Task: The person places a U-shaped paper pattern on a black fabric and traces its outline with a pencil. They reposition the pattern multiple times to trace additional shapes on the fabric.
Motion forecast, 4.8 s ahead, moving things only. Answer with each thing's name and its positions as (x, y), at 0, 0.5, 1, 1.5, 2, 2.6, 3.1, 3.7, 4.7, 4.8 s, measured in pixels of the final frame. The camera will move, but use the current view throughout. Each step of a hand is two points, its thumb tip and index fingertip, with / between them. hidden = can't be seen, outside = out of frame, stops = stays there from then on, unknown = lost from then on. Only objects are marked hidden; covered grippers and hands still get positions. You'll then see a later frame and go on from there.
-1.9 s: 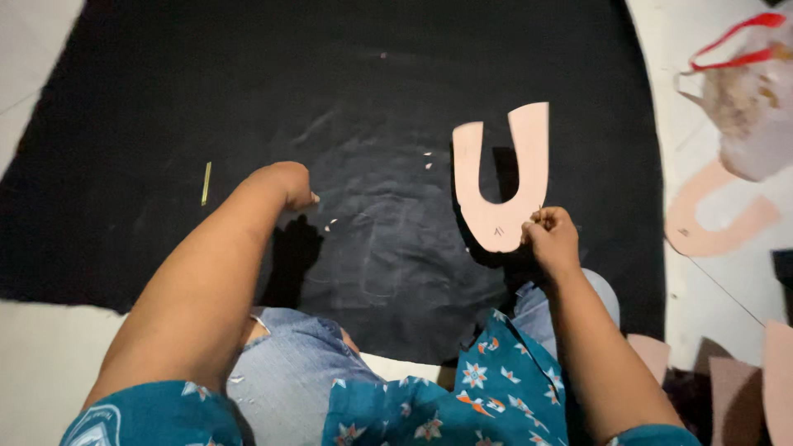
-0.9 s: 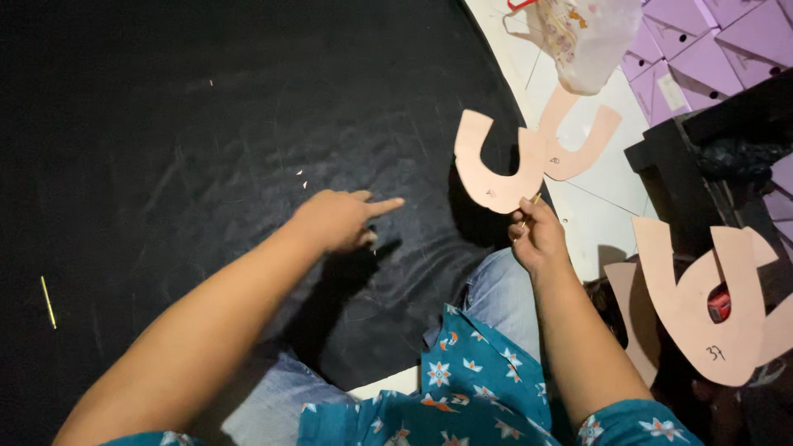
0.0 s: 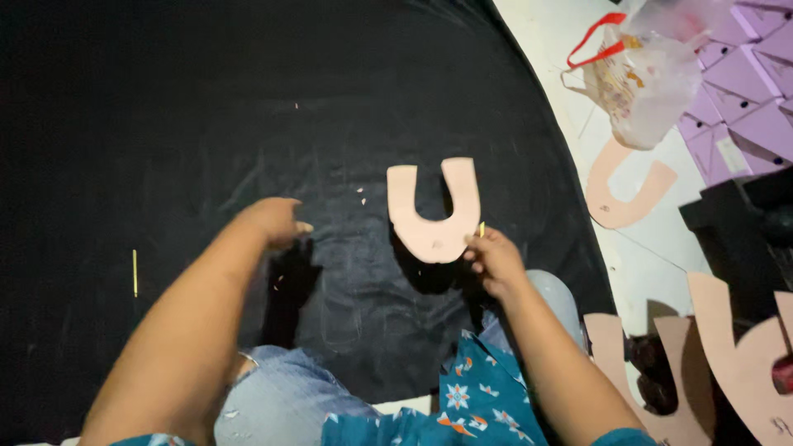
pink U-shaped paper pattern: (435, 233) (420, 260) (415, 261) (416, 261) (413, 267) (410, 274) stops
thin yellow pencil: (482, 232) (458, 249) (454, 252) (455, 252) (452, 254) stops
left hand: (310, 230)/(299, 200) (343, 250)/(334, 237) (349, 246)/(342, 235) stops
right hand: (465, 237)/(466, 231) (443, 254)/(450, 243) (438, 257)/(445, 246) (438, 258)/(444, 248) (438, 261)/(441, 251) (437, 265)/(439, 255) stops

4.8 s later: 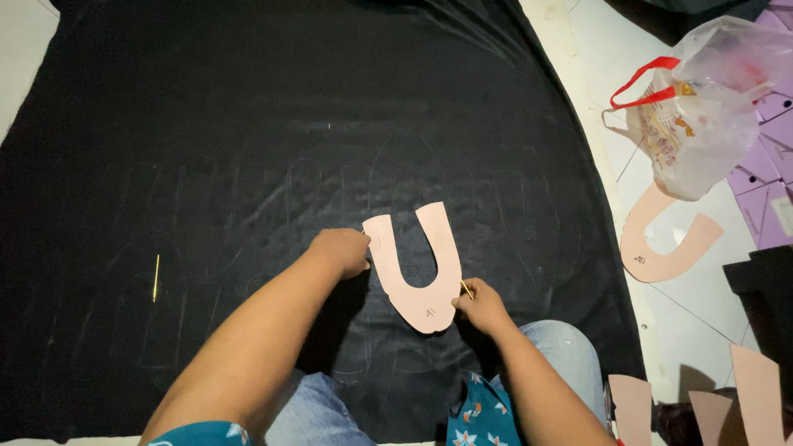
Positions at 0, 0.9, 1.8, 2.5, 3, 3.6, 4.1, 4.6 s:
pink U-shaped paper pattern: (424, 300) (425, 299) (427, 301) (399, 264) (383, 252) stops
thin yellow pencil: (467, 290) (469, 289) (465, 288) (444, 258) (634, 325) (624, 348) (618, 332) (612, 315)
large black fabric sheet: (316, 195) (316, 195) (316, 195) (316, 195) (316, 195) (332, 209) (331, 194) (336, 184)
left hand: (364, 266)/(360, 250) (365, 264)/(361, 248) (336, 251)/(330, 229) (230, 284)/(213, 254) unknown
right hand: (451, 297)/(453, 287) (454, 298)/(457, 286) (451, 297)/(452, 288) (435, 267)/(431, 261) (615, 322)/(620, 314) (607, 354)/(622, 350) (635, 260)/(645, 253) (587, 310)/(588, 311)

